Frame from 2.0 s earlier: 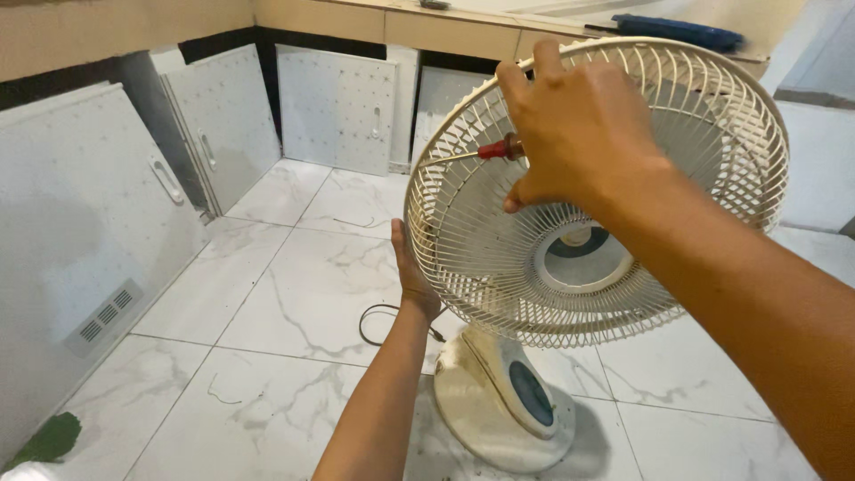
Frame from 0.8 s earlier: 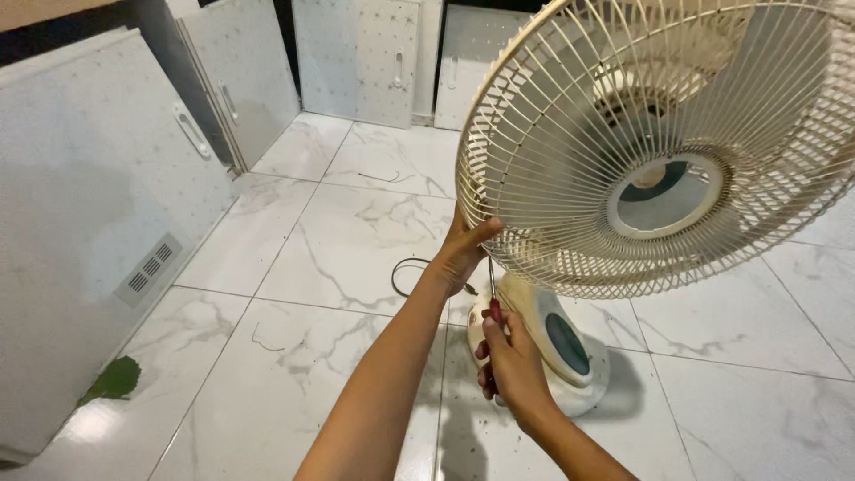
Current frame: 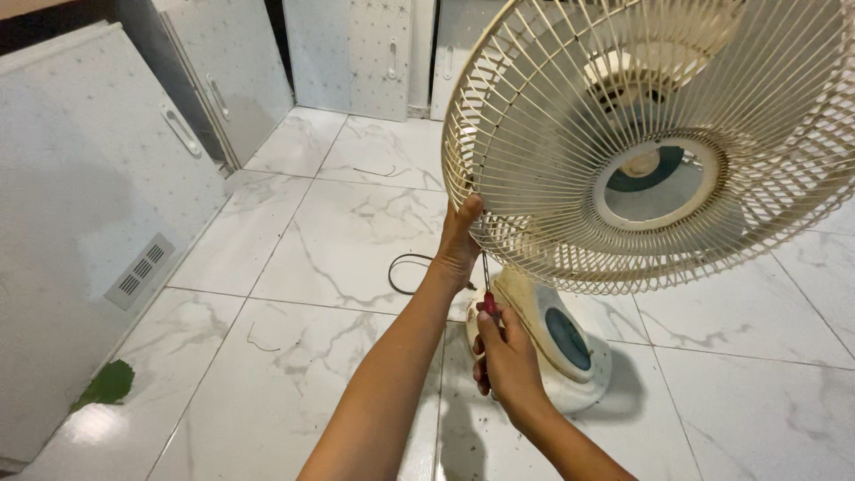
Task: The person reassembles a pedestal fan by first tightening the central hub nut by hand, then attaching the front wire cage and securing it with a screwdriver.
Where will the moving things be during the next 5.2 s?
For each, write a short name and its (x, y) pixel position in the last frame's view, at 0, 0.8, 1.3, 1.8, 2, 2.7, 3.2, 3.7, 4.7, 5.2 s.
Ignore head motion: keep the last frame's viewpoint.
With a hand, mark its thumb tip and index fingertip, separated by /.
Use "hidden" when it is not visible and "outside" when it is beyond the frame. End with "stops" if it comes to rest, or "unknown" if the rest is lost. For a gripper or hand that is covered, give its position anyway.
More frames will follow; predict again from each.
cream pedestal fan with wire cage: (641, 168) (637, 167) (647, 164) (640, 165) (640, 165) (633, 169) (625, 174) (637, 171) (634, 169) (630, 171)
red-handled screwdriver: (490, 309) (490, 307) (486, 291) (486, 297) (487, 300) (480, 294) (482, 284) (484, 290) (477, 316) (492, 302)
left hand: (475, 201)/(483, 174) (475, 199)/(478, 173) (485, 205)/(469, 173) (474, 206)/(470, 173) (475, 206)/(478, 178) (468, 201)/(483, 182) (454, 197)/(482, 189) (466, 199)/(482, 177) stops
right hand: (483, 315)/(476, 314) (483, 310)/(475, 314) (477, 291)/(473, 289) (478, 307)/(472, 300) (480, 310)/(473, 305) (474, 302)/(466, 303) (475, 287)/(471, 298) (477, 297)/(471, 297) (473, 321)/(468, 320) (490, 308)/(482, 320)

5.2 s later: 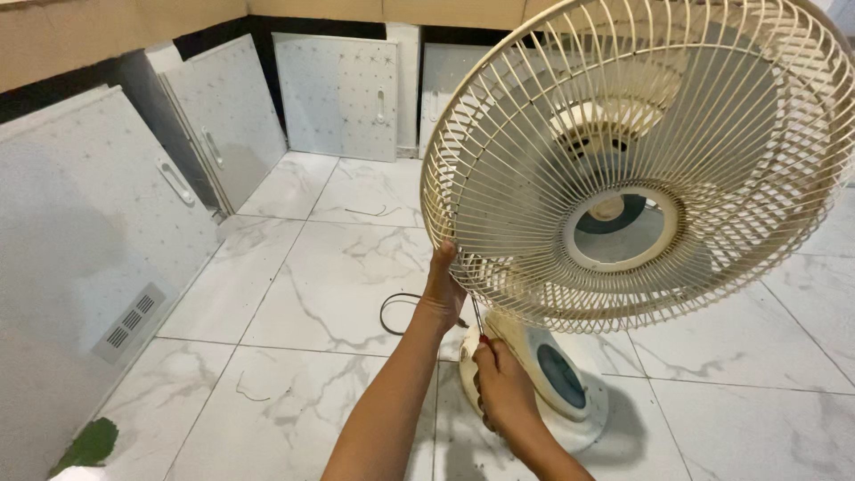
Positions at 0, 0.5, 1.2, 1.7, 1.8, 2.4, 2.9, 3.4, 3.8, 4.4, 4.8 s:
cream pedestal fan with wire cage: (607, 211) (608, 210) (617, 212) (639, 214) (642, 213) (650, 214) (644, 209) (641, 215) stops
red-handled screwdriver: (484, 342) (485, 344) (475, 330) (495, 330) (501, 335) (541, 382) (532, 379) (521, 372) stops
left hand: (449, 248)/(470, 228) (450, 247)/(472, 227) (457, 255)/(458, 223) (498, 299)/(487, 248) (515, 314)/(498, 255) (580, 362)/(505, 241) (535, 332)/(509, 239) (499, 320)/(497, 253) stops
right hand: (482, 348)/(475, 361) (479, 350)/(476, 362) (472, 320)/(458, 337) (488, 322)/(484, 340) (494, 328)/(489, 343) (538, 380)/(526, 392) (528, 381)/(520, 398) (516, 375)/(510, 396) stops

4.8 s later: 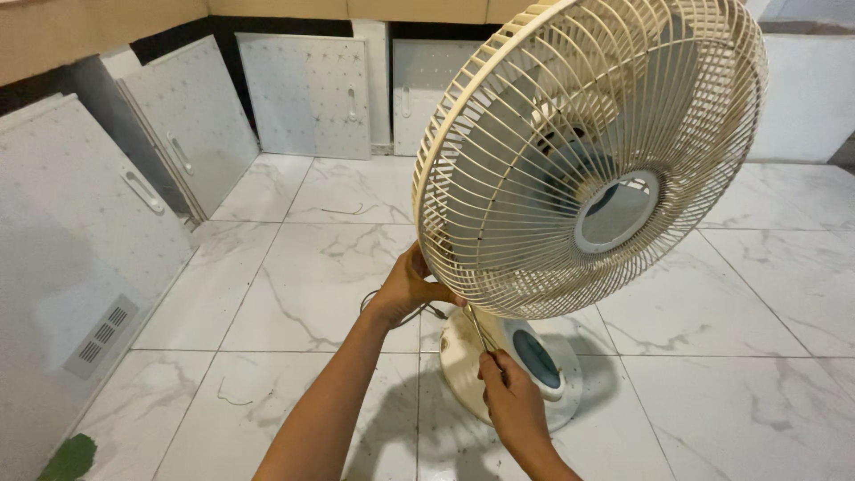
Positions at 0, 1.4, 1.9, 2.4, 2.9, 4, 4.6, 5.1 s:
cream pedestal fan with wire cage: (592, 195) (583, 198) (582, 184) (581, 196) (557, 203) (536, 196) (539, 204) (548, 198)
red-handled screwdriver: (489, 351) (487, 330) (506, 309) (494, 329) (503, 338) (530, 347) (550, 356) (555, 347)
left hand: (464, 307)/(458, 241) (480, 296)/(469, 245) (483, 291)/(475, 246) (475, 298)/(471, 247) (439, 263)/(447, 253) (424, 265)/(456, 246) (429, 280)/(460, 264) (519, 301)/(459, 274)
right hand: (485, 358)/(480, 379) (483, 334)/(485, 348) (497, 314)/(506, 334) (488, 320)/(498, 351) (498, 336)/(505, 361) (524, 348)/(527, 352) (538, 356)/(536, 365) (552, 353)/(547, 363)

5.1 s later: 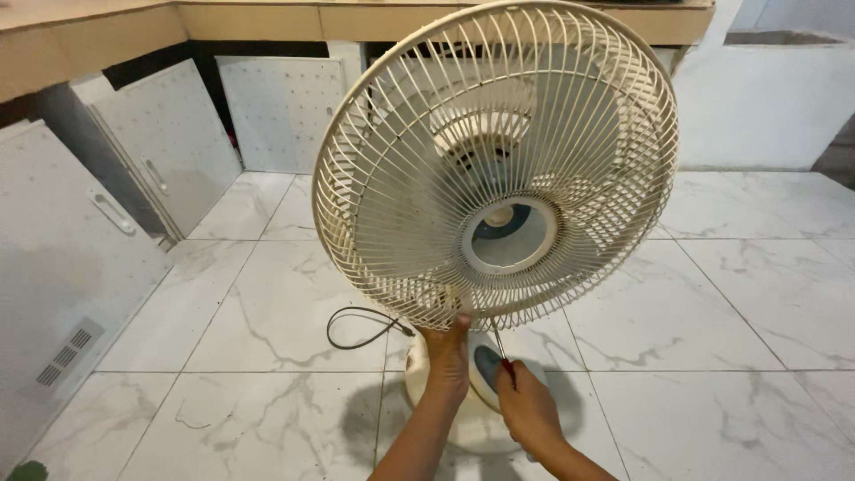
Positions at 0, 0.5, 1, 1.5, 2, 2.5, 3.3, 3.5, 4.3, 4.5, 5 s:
cream pedestal fan with wire cage: (498, 216) (502, 216) (505, 217) (500, 215) (512, 217) (518, 206) (481, 213) (489, 211) stops
red-handled screwdriver: (508, 367) (508, 366) (505, 357) (525, 340) (522, 335) (537, 330) (512, 349) (521, 350) (517, 357) (505, 359) (505, 362)
left hand: (466, 320)/(415, 292) (476, 316)/(417, 291) (476, 316)/(410, 300) (471, 315)/(406, 311) (490, 324)/(440, 293) (494, 324)/(463, 298) (461, 317)/(447, 299) (465, 318)/(464, 302) (445, 319)/(460, 290) stops
right hand: (503, 373)/(501, 383) (502, 372)/(510, 373) (501, 359)/(515, 361) (519, 338)/(528, 346) (530, 347)/(536, 363) (531, 334)/(558, 357) (516, 357)/(523, 368) (518, 351)/(532, 361) (498, 354)/(509, 352) (498, 365)/(502, 379) (497, 369)/(501, 372)

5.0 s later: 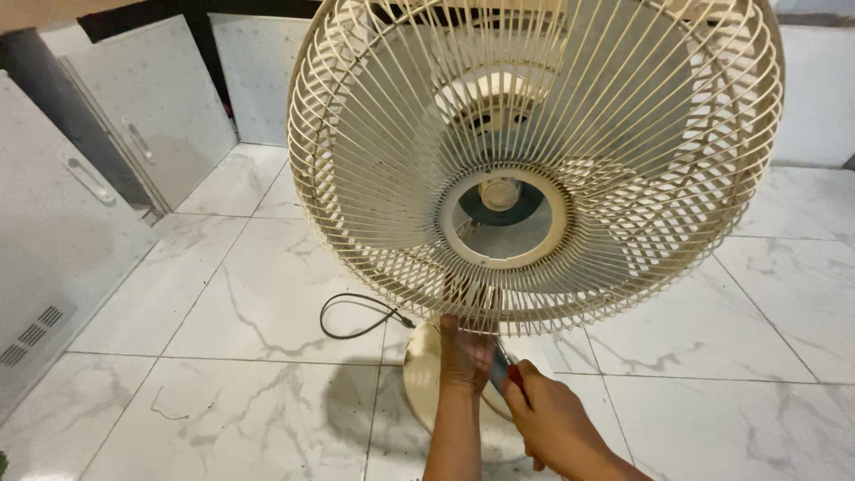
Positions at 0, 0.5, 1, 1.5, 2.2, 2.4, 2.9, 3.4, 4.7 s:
cream pedestal fan with wire cage: (500, 195) (495, 197) (499, 195) (490, 196) (483, 201) (481, 201) (491, 203) (509, 205) (519, 195)
red-handled screwdriver: (514, 374) (514, 369) (532, 360) (522, 357) (532, 363) (554, 364) (630, 348) (638, 330) (784, 276)
left hand: (446, 316)/(465, 289) (442, 322)/(467, 295) (421, 325)/(461, 295) (397, 316)/(447, 262) (404, 311)/(438, 271) (424, 317)/(455, 279) (476, 317)/(506, 335) (501, 327)/(485, 310) (780, 122)/outside
right hand: (504, 383)/(508, 385) (511, 378)/(518, 388) (523, 367)/(529, 379) (516, 365)/(516, 379) (517, 358)/(528, 370) (562, 376)/(575, 396) (625, 352)/(645, 366) (637, 334)/(649, 345) (774, 284)/(786, 306)

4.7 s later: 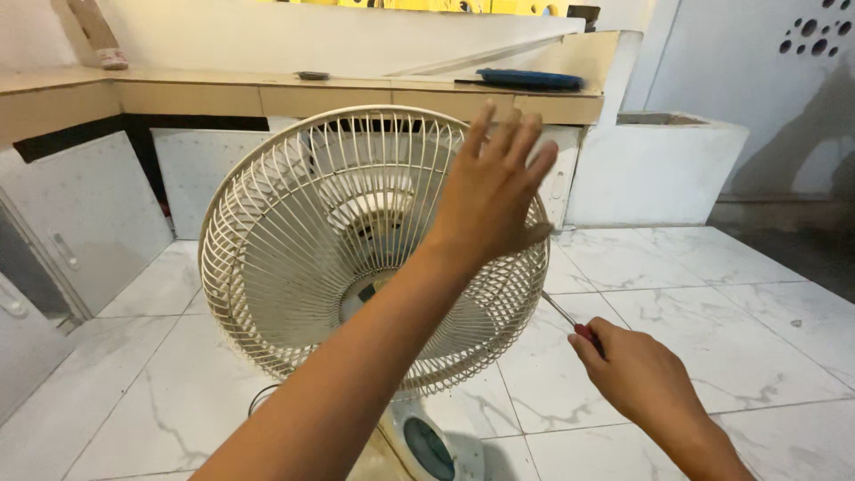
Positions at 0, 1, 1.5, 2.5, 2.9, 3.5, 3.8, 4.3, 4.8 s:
cream pedestal fan with wire cage: (378, 291) (381, 282) (386, 290) (383, 287) (386, 282) (389, 284) (394, 282) (384, 284) (369, 281)
red-handled screwdriver: (585, 333) (606, 256) (565, 218) (457, 149) (425, 176) (424, 196) (414, 212) (316, 232) (214, 225)
left hand: (541, 232)/(542, 138) (451, 211)/(419, 106) (449, 225)/(426, 115) (348, 116)/(360, 113) (349, 113)/(358, 111) (268, 153)/(282, 142) (206, 222)/(241, 202) (190, 212)/(238, 201) (194, 237)/(243, 221)
right hand: (577, 340)/(593, 356) (597, 272)/(607, 281) (560, 222)/(571, 223) (460, 162)/(431, 113) (436, 203)/(425, 129) (411, 221)/(425, 172) (399, 238)/(411, 182) (306, 267)/(309, 203) (197, 249)/(231, 183)

